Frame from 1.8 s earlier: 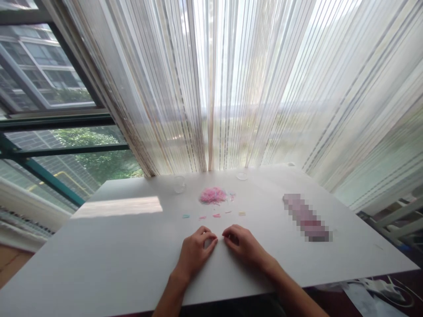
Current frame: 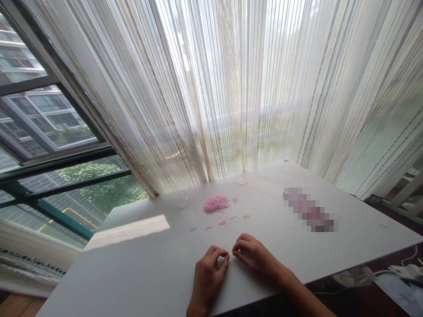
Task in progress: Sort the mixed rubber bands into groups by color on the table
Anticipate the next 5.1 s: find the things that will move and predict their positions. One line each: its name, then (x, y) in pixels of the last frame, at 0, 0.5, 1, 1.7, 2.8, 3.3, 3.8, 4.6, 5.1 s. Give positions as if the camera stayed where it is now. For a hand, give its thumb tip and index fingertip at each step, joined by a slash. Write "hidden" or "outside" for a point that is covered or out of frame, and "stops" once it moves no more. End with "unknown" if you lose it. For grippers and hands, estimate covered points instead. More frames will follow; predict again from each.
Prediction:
small yellow rubber band: (231, 253) (232, 255) (246, 230) (249, 217) (247, 217) hidden hidden hidden hidden
small yellow rubber band: hidden hidden (225, 246) (225, 246) (225, 246) (225, 240) (235, 238) stops
left hand: (227, 257)/(230, 258) (226, 256)/(229, 259) (226, 256)/(228, 257) (226, 257)/(228, 257) (222, 253)/(223, 247) (223, 240)/(224, 242) (231, 240)/(232, 242) stops
right hand: (235, 253)/(233, 255) (236, 255)/(235, 257) (248, 231)/(246, 233) (252, 218)/(249, 218) (251, 216)/(248, 217) (243, 226)/(240, 227) (239, 238)/(238, 239) stops

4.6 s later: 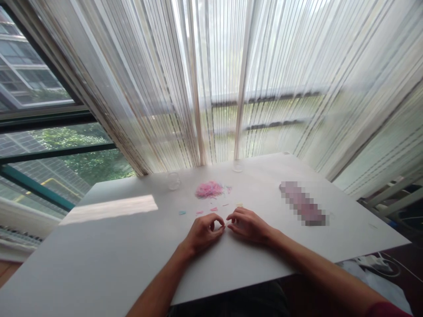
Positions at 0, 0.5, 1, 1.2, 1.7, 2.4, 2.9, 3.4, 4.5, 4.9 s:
small yellow rubber band: (226, 226) (226, 225) (227, 225) (227, 224) (227, 225) (243, 204) (241, 205) hidden hidden hidden
left hand: (222, 228)/(224, 227) (221, 228)/(223, 226) (220, 227)/(223, 226) (221, 228)/(223, 226) (221, 229)/(225, 228) (219, 228)/(222, 227) (219, 228)/(222, 227) (219, 228)/(223, 227) (217, 219)/(219, 221) (200, 185)/(202, 185)
right hand: (230, 225)/(227, 223) (231, 225)/(228, 224) (232, 224)/(229, 227) (233, 223)/(228, 225) (232, 223)/(229, 223) (245, 204)/(244, 205) (244, 204)/(243, 206) (241, 206)/(236, 199) (241, 188)/(240, 192) (243, 188)/(241, 193)

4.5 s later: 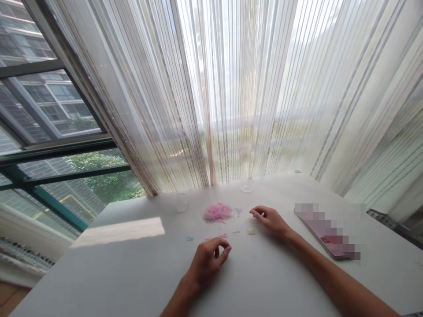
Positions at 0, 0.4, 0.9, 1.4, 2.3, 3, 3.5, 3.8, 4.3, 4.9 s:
small yellow rubber band: hidden hidden hidden (213, 201) (218, 200) (232, 248) (235, 250) (235, 252) stops
left hand: (227, 249)/(229, 251) (208, 208)/(210, 207) (212, 203)/(214, 202) (211, 200)/(213, 201) (218, 200)/(219, 199) (237, 245)/(236, 247) (232, 251)/(233, 252) (232, 255)/(233, 254) (233, 255)/(233, 257) (231, 257)/(233, 259)
right hand: (252, 212)/(250, 216) (253, 211)/(252, 216) (253, 212)/(251, 217) (253, 211)/(252, 216) (253, 211)/(252, 216) (233, 256)/(235, 251) (240, 252)/(237, 253) (240, 252)/(237, 253) (238, 254)/(238, 256) (242, 255)/(240, 257)

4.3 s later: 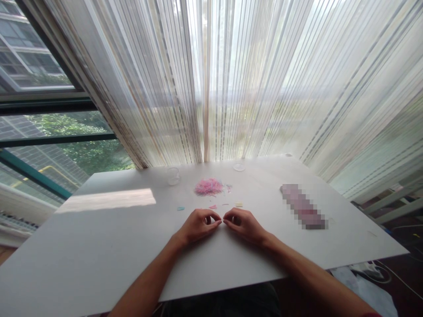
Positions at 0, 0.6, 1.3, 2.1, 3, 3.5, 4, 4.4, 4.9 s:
small yellow rubber band: (223, 220) (223, 221) (225, 222) (242, 204) (240, 203) hidden hidden hidden hidden
left hand: (220, 222)/(220, 224) (218, 224)/(220, 226) (219, 224)/(220, 226) (220, 224)/(219, 227) (221, 223)/(219, 227) (221, 223)/(219, 227) (220, 223)/(218, 227) (220, 222)/(218, 226) (212, 187)/(213, 186)
right hand: (225, 221)/(225, 223) (229, 223)/(227, 224) (230, 224)/(229, 225) (244, 202)/(243, 204) (242, 200)/(238, 199) (239, 206)/(234, 202) (239, 205)/(234, 203) (240, 199)/(236, 200) (243, 183)/(241, 186)

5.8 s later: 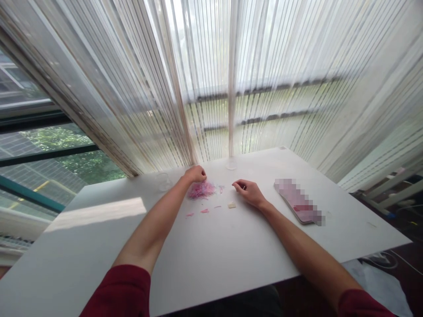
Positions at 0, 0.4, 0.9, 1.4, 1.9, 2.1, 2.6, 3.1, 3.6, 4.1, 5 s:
small yellow rubber band: hidden (208, 178) (208, 175) (208, 221) (212, 225) stops
left hand: (204, 179)/(205, 179) (205, 179)/(207, 179) (207, 175)/(207, 175) (206, 221)/(207, 221) (210, 224)/(210, 226) stops
right hand: (234, 184)/(233, 188) (234, 184)/(232, 188) (233, 185)/(232, 188) (232, 187)/(230, 189) (216, 230)/(215, 228) (215, 231)/(216, 228) (216, 227)/(217, 228) (217, 225)/(217, 225) (216, 227)/(215, 226) (215, 224)/(215, 226) (220, 225)/(219, 226)

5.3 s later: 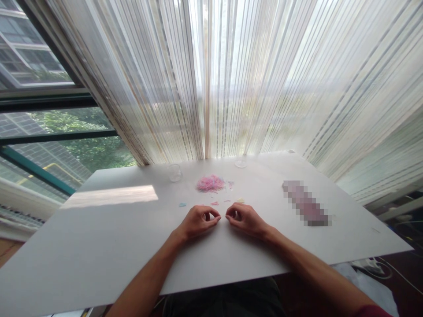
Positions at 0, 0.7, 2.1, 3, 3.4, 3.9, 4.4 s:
small yellow rubber band: (223, 217) (224, 217) (244, 203) (242, 204) (241, 203) (239, 200) hidden
right hand: (229, 218)/(228, 219) (229, 218)/(229, 220) (247, 204)/(247, 206) (247, 206)/(244, 208) (246, 206)/(243, 207) (242, 198)/(239, 198) (243, 195)/(240, 196)

